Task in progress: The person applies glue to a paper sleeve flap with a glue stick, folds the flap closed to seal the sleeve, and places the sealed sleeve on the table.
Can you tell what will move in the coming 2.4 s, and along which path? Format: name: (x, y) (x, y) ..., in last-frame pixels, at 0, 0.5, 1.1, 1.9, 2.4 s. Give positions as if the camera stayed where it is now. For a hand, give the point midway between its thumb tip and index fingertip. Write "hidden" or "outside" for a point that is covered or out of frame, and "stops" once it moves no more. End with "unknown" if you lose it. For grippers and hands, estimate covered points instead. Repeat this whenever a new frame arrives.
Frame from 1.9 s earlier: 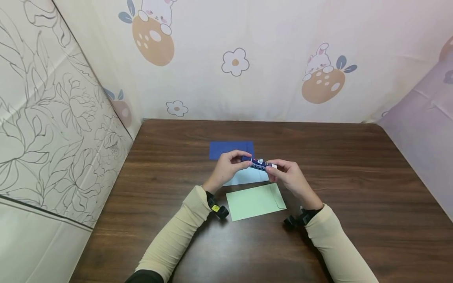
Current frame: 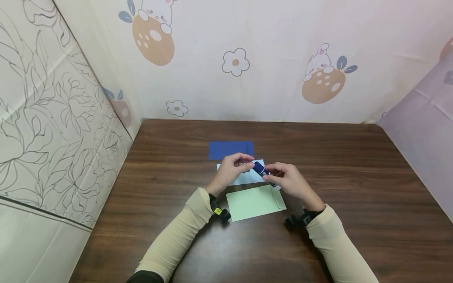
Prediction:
blue glue stick: (266, 175) (275, 169) (283, 172) stops
left hand: (261, 162) (252, 156) stops
right hand: (271, 175) (280, 168) (290, 170) (289, 174) (289, 174)

